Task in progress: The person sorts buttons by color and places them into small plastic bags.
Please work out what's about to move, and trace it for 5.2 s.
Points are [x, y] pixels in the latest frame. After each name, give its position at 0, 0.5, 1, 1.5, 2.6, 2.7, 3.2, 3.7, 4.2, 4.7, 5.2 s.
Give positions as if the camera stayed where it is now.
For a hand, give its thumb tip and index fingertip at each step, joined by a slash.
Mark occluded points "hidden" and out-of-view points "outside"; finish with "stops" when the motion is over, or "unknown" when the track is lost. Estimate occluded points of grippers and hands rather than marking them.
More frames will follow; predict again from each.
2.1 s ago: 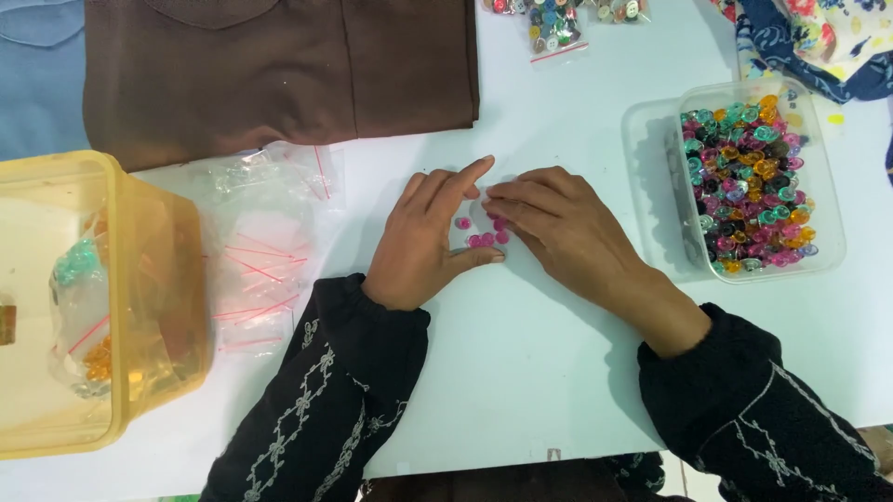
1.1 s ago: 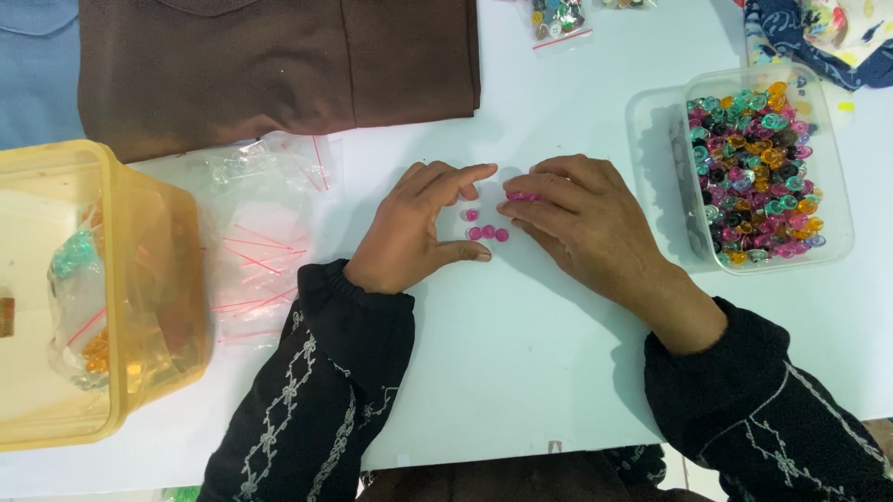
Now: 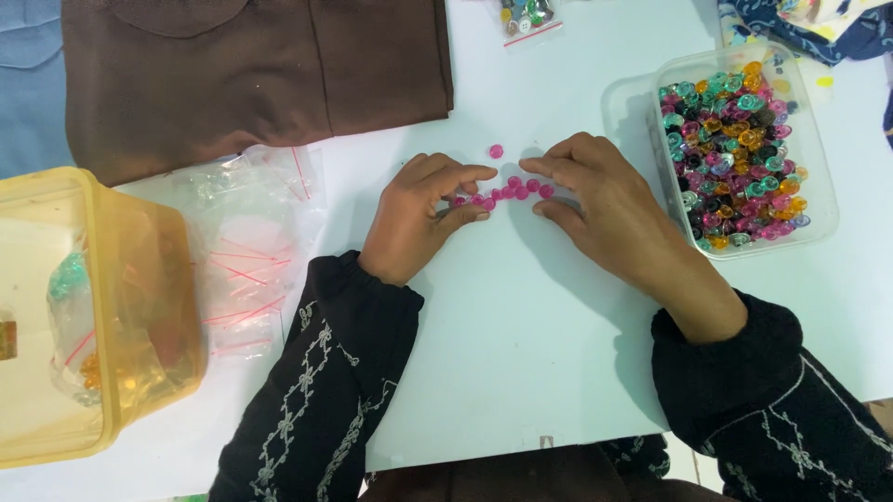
pink buttons: [502, 194] [518, 192] [503, 193] [519, 202] [519, 199] [519, 199] [505, 196] [490, 202] [483, 203] [480, 207] [486, 202]
left hand: [486, 209]/[493, 172] [502, 164]/[534, 132] [472, 201]/[489, 168] [512, 220]/[504, 163] [517, 217]/[525, 186] [510, 216]/[518, 181] [501, 224]/[506, 160] [498, 220]/[501, 164] [492, 221]/[491, 158] stops
right hand: [539, 201]/[527, 166] [535, 200]/[524, 174] [537, 199]/[525, 174] [513, 222]/[498, 190] [702, 132]/[676, 121] [704, 133]/[689, 126] [528, 201]/[520, 182] [522, 197]/[514, 183] [504, 210]/[493, 193] [498, 213]/[489, 205] [512, 211]/[504, 199]

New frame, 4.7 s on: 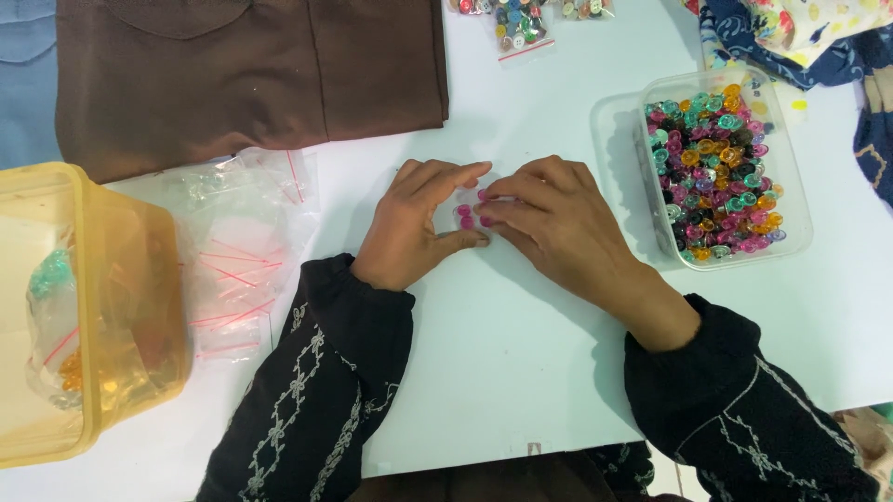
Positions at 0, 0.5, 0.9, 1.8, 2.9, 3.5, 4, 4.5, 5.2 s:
pink buttons: [474, 213] [481, 210] [508, 200] [499, 203] [490, 205] [479, 209] [486, 206] [488, 201] [498, 200]
left hand: [484, 237]/[488, 166] [484, 231]/[489, 169] [477, 228]/[483, 171] [496, 228]/[491, 174] [493, 216]/[497, 188] [479, 216]/[484, 178] [478, 214]/[485, 187] [473, 216]/[484, 185] [475, 214]/[478, 201]
right hand: [492, 221]/[483, 212] [505, 219]/[498, 206] [537, 210]/[527, 171] [519, 202]/[515, 185] [517, 199]/[511, 184] [504, 204]/[491, 197] [515, 194]/[503, 185] [495, 217]/[485, 213] [539, 192]/[522, 176]

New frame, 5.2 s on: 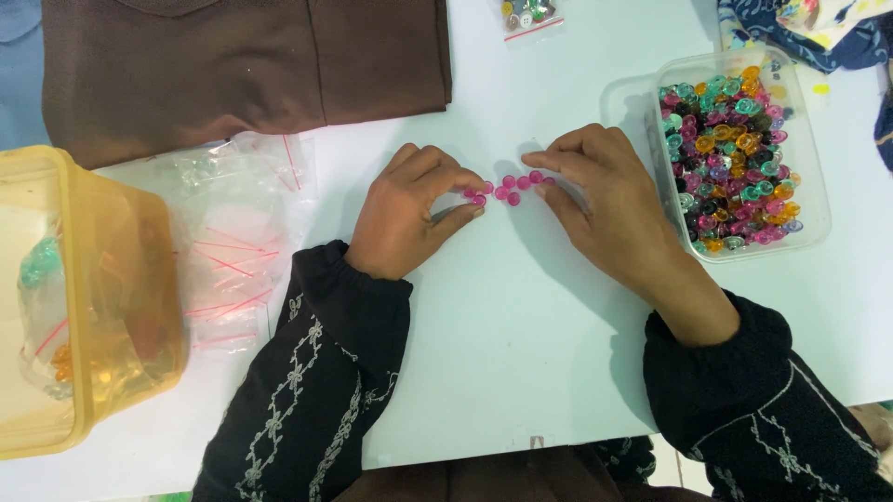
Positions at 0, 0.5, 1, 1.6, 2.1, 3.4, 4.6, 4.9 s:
small clear zip bag: hidden hidden hidden [238, 270] [246, 259] [445, 237] [420, 234] [425, 214]
left hand: [478, 203]/[482, 189] [484, 210]/[487, 162] [484, 239]/[474, 175] [229, 270]/[176, 222] [237, 265]/[179, 213] [442, 234]/[437, 232] [453, 249]/[431, 191] [433, 236]/[413, 176]
right hand: [546, 180]/[528, 163] [519, 215]/[512, 161] [508, 234]/[501, 154] [267, 260]/[226, 232] [254, 236]/[244, 231] [460, 231]/[461, 214] [455, 240]/[443, 223] [463, 226]/[448, 220]

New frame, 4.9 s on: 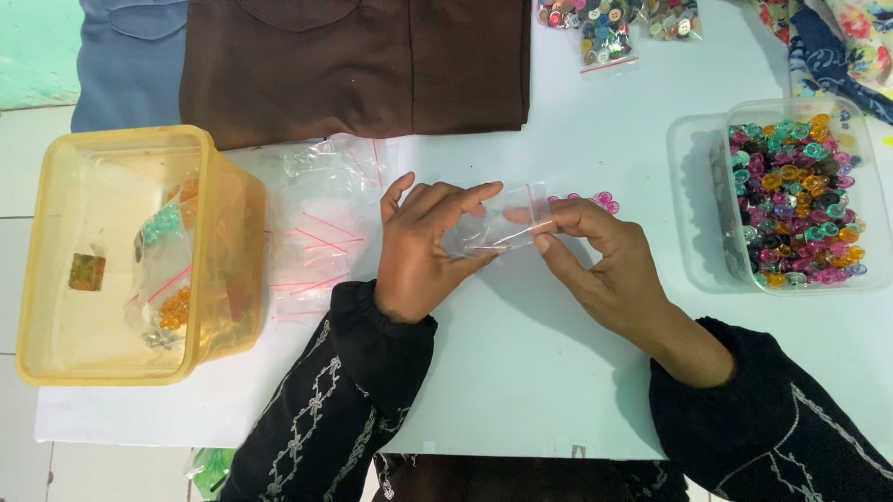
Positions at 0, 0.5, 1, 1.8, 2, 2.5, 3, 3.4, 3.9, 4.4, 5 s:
pink buttons: [586, 202] [586, 202] [586, 202] [586, 202] [573, 206] [588, 205] [582, 207] [562, 209] [562, 214] [556, 213] [541, 215]
small clear zip bag: [502, 223] [485, 188] [484, 218] [456, 212] [485, 227] [545, 231] [533, 227] [507, 212] [523, 228] stops
left hand: [503, 246]/[497, 187] [424, 227]/[456, 154] [504, 232]/[485, 174] [488, 215]/[471, 186] [515, 241]/[502, 193] [572, 252]/[566, 197] [564, 248]/[555, 193] [531, 232]/[520, 181] [547, 249]/[537, 191] [537, 239]/[535, 191] [543, 248]/[533, 191]
right hand: [540, 237]/[525, 230] [524, 261]/[506, 221] [513, 280]/[497, 212] [563, 216]/[547, 193] [602, 221]/[586, 182] [597, 191]/[591, 176] [592, 193]/[582, 178] [582, 207]/[562, 193] [585, 191]/[574, 188] [575, 207]/[559, 179] [574, 205]/[566, 196]

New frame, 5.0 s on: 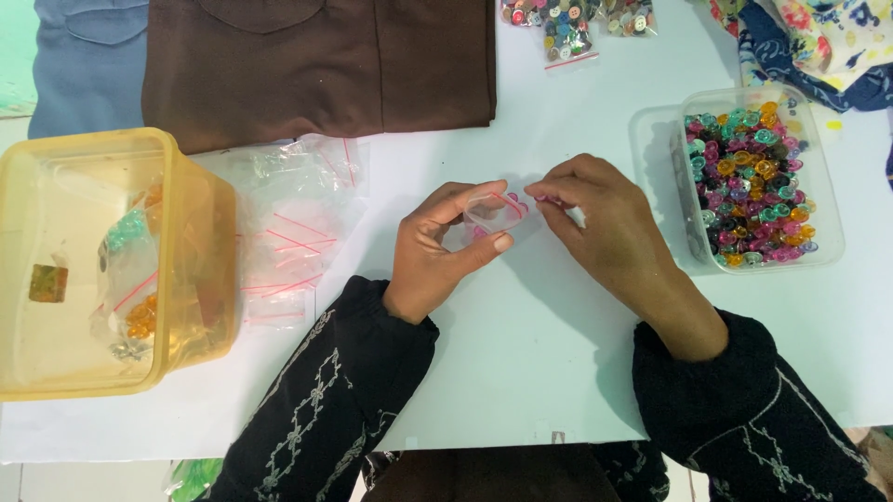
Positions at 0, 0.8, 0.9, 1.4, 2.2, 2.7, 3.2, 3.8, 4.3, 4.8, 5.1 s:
pink buttons: [511, 209] [503, 219] [499, 220] [482, 231] [477, 241] [490, 241] [476, 278] [498, 244] stops
small clear zip bag: [493, 220] [482, 212] [482, 213] [490, 222] [471, 214] [495, 231] [487, 251] [511, 219] [503, 227] stops
left hand: [513, 241]/[501, 185] [502, 228]/[492, 178] [502, 230]/[491, 178] [515, 241]/[502, 186] [486, 214]/[483, 171] [519, 251]/[512, 205] [482, 213]/[530, 239] [523, 257]/[527, 227] [524, 249]/[518, 210] [501, 226]/[500, 220] [494, 220]/[499, 216]
right hand: [542, 199]/[534, 190] [524, 218]/[512, 212] [521, 223]/[512, 218] [534, 202]/[528, 189] [517, 215]/[507, 212] [521, 223]/[507, 204] [505, 236]/[502, 208] [538, 194]/[545, 189] [528, 206]/[535, 204] [503, 229]/[506, 227] [509, 228]/[508, 226]

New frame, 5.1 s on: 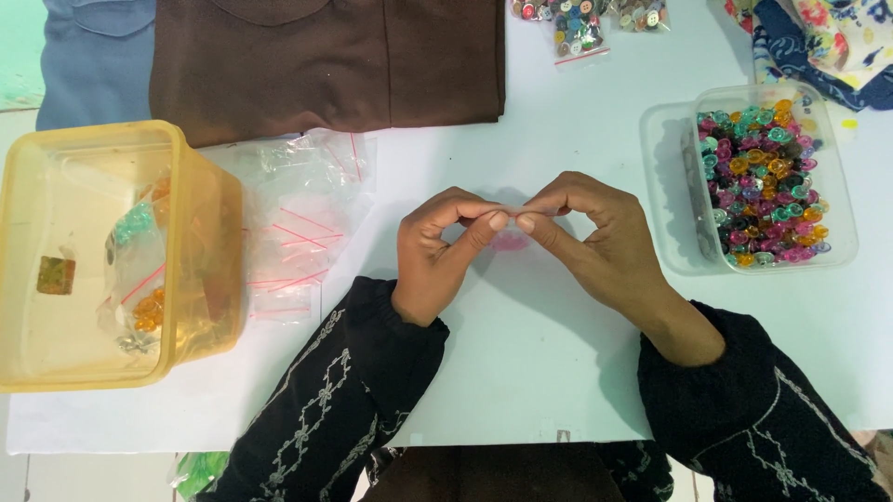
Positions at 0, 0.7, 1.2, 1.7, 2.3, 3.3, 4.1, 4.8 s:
pink buttons: [509, 240] [509, 157] [519, 205] [520, 210] [505, 234] [448, 287] [358, 265] [237, 236]
small clear zip bag: [511, 226] [502, 191] [512, 220] [516, 207] [505, 234] [449, 278] [173, 277] [237, 234]
left hand: [504, 213]/[509, 209] [493, 209]/[495, 151] [506, 218]/[509, 176] [507, 223]/[494, 176] [486, 222]/[488, 186] [447, 316]/[447, 257] [142, 286]/[157, 266] [689, 207]/[728, 173]
right hand: [519, 221]/[518, 219] [514, 221]/[508, 204] [529, 194]/[532, 188] [535, 191]/[536, 187] [513, 238]/[511, 226] [466, 272]/[468, 264] [240, 354]/[179, 333] [801, 231]/[778, 196]

